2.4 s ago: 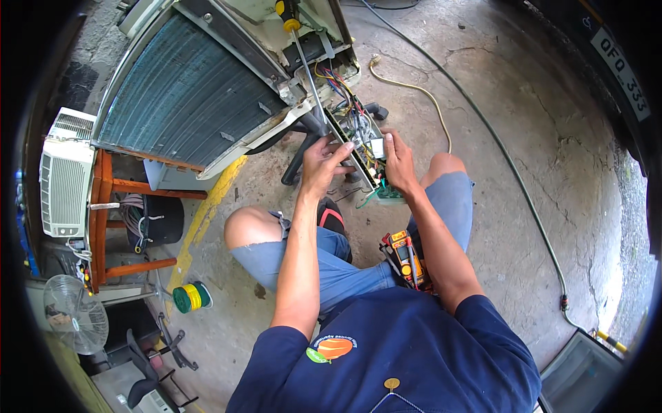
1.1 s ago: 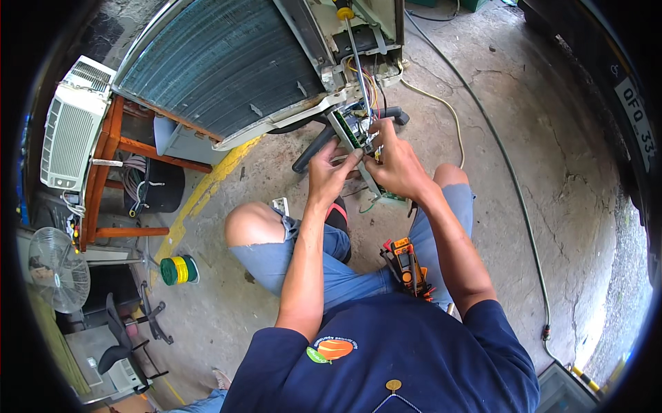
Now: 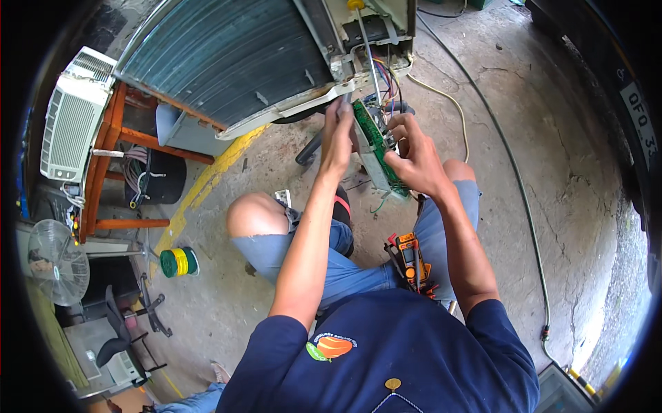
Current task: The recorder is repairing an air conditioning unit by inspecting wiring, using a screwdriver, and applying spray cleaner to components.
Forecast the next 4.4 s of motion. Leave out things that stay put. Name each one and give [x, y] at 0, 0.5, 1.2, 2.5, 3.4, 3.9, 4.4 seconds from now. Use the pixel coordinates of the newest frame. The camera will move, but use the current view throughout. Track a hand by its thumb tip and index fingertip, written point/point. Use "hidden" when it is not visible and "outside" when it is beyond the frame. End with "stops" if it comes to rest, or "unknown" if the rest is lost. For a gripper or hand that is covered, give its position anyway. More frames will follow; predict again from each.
green circuit board: [376, 145] [378, 142] [376, 139] [400, 141] [395, 140] stops
left hand: [343, 110]/[347, 106] [349, 111]/[354, 110] [373, 140]/[346, 108] [368, 150]/[342, 107] [362, 117]/[360, 116] [356, 114]/[356, 113] [350, 110]/[352, 108]
right hand: [393, 155]/[391, 131] [383, 141]/[382, 125] [389, 138]/[387, 127] [411, 123]/[401, 123] [408, 124]/[399, 122] [408, 125]/[400, 121] [402, 126]/[394, 122]

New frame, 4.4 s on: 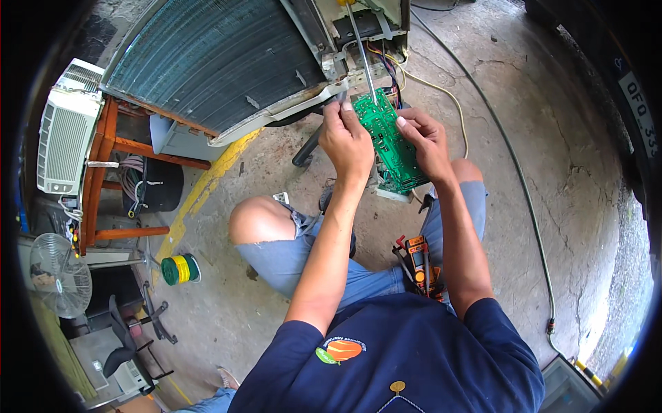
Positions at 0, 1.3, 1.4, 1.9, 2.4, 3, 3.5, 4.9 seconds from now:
left hand: [345, 110]/[347, 107] [354, 121]/[356, 114] stops

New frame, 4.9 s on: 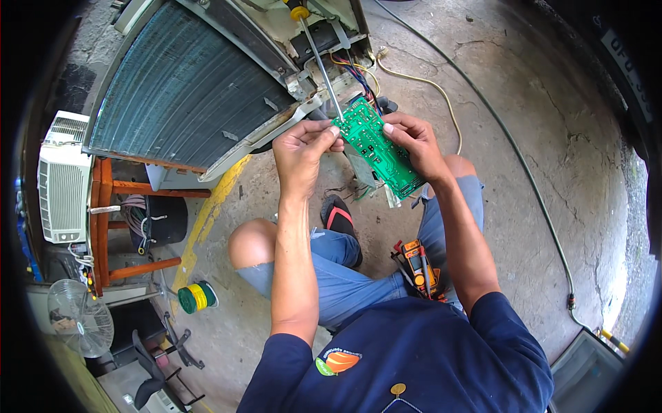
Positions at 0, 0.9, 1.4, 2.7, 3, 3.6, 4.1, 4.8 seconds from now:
green circuit board: [378, 149] [376, 148] [376, 150] [377, 155] [371, 152] [357, 146] [345, 161] [362, 149]
grey metal control box: [363, 170] [363, 170] [363, 170] [363, 170] [363, 170] [363, 170] [384, 133] [417, 103]
left hand: [334, 133]/[333, 125] [334, 132]/[333, 126] [337, 134]/[333, 127] [343, 139]/[333, 129] [332, 137]/[334, 132] [335, 120]/[349, 123] [332, 118]/[360, 127] [363, 103]/[394, 123]
right hand: [387, 131]/[377, 129] [388, 132]/[377, 129] [386, 134]/[376, 129] [389, 138]/[379, 135] [379, 140]/[371, 134] [385, 159]/[382, 142] [398, 133]/[379, 127] [441, 96]/[413, 98]

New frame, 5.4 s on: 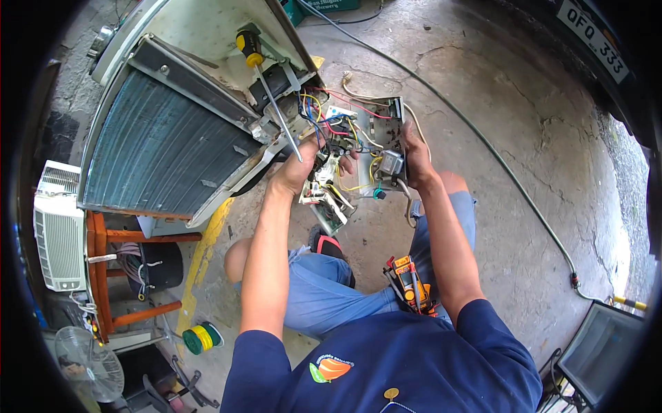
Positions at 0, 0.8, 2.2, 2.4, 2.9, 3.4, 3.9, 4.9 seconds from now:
green circuit board: [326, 170] [325, 178] [325, 182] [327, 182] [332, 180] [335, 183] [333, 181] [325, 184]
grey metal control box: [379, 142] [370, 158] [358, 185] [358, 185] [358, 185] [358, 185] [358, 185] [359, 170]
left hand: [326, 130]/[352, 137] [324, 139]/[350, 151] [327, 148]/[354, 144] [325, 147]/[350, 143] [326, 139]/[353, 141] [330, 141]/[356, 141] [334, 142]/[361, 142] [319, 145]/[334, 152]
right hand: [410, 120]/[379, 129] [389, 138]/[375, 147] [384, 144]/[381, 136] [370, 144]/[365, 132] [377, 166]/[375, 155] [371, 158]/[369, 153] [372, 148]/[360, 150] [384, 149]/[382, 172]

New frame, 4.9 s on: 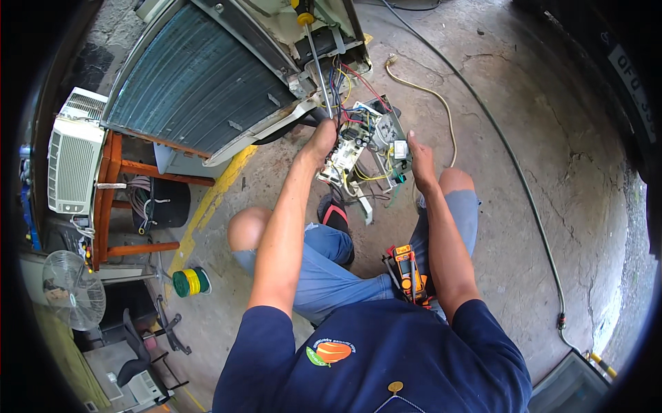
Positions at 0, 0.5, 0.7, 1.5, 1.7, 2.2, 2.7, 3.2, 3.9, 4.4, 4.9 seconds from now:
green circuit board: [346, 152] [328, 141] [345, 121] [345, 121] [345, 121] [345, 121] [345, 121] hidden hidden hidden hidden
grey metal control box: [383, 145] [351, 127] [351, 127] [351, 127] [351, 127] [351, 127] [351, 127] hidden hidden hidden hidden
left hand: [350, 114]/[363, 124] [308, 132]/[308, 134] [325, 147]/[317, 159] [336, 211]/[330, 200] [359, 226]/[351, 221] [375, 236]/[370, 228] [212, 248]/[219, 246] [129, 262]/[130, 261] [110, 196]/[115, 200] [102, 196]/[107, 200] [71, 242]/[73, 247]
right hand: [412, 134]/[405, 156] [385, 136]/[379, 141] [411, 140]/[411, 133] [412, 122]/[409, 114] [446, 137]/[445, 128] [510, 205]/[504, 193] [547, 315]/[542, 304] [306, 348]/[321, 336] [182, 382]/[200, 381] [168, 384]/[182, 384] [121, 289]/[132, 286]

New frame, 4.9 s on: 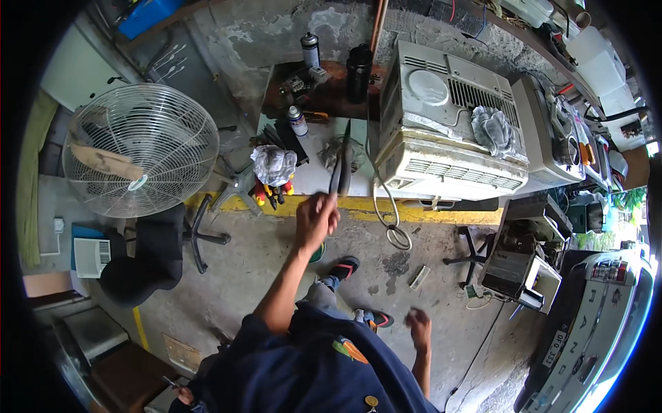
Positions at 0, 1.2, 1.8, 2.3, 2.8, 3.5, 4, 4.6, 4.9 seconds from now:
dark long-nose pliers: [341, 165] [346, 193] [341, 134] [341, 134] [341, 134] [341, 134] [341, 134] hidden hidden
tall aerosol can of contact cleaner: [310, 51] [310, 51] [310, 51] [310, 51] [310, 51] [296, 57] [307, 38] [356, 115] [370, 118]
thin red spray straw: hidden hidden hidden hidden hidden [347, 98] [380, 111] [402, 69] [411, 74]
left hand: [334, 196]/[337, 210] [279, 99]/[281, 100] [294, 104]/[298, 104] [292, 107]/[297, 107] [286, 100]/[292, 101] [309, 61]/[297, 60] [324, 41]/[305, 28] [357, 104]/[345, 58] [375, 111]/[367, 61]
right hand: [411, 316]/[409, 311] [342, 223]/[353, 193] [316, 151]/[324, 125] [293, 136]/[298, 115] [296, 135]/[300, 116] [347, 104]/[346, 107] [371, 115]/[371, 115] [396, 68]/[400, 69] [402, 73]/[407, 76]

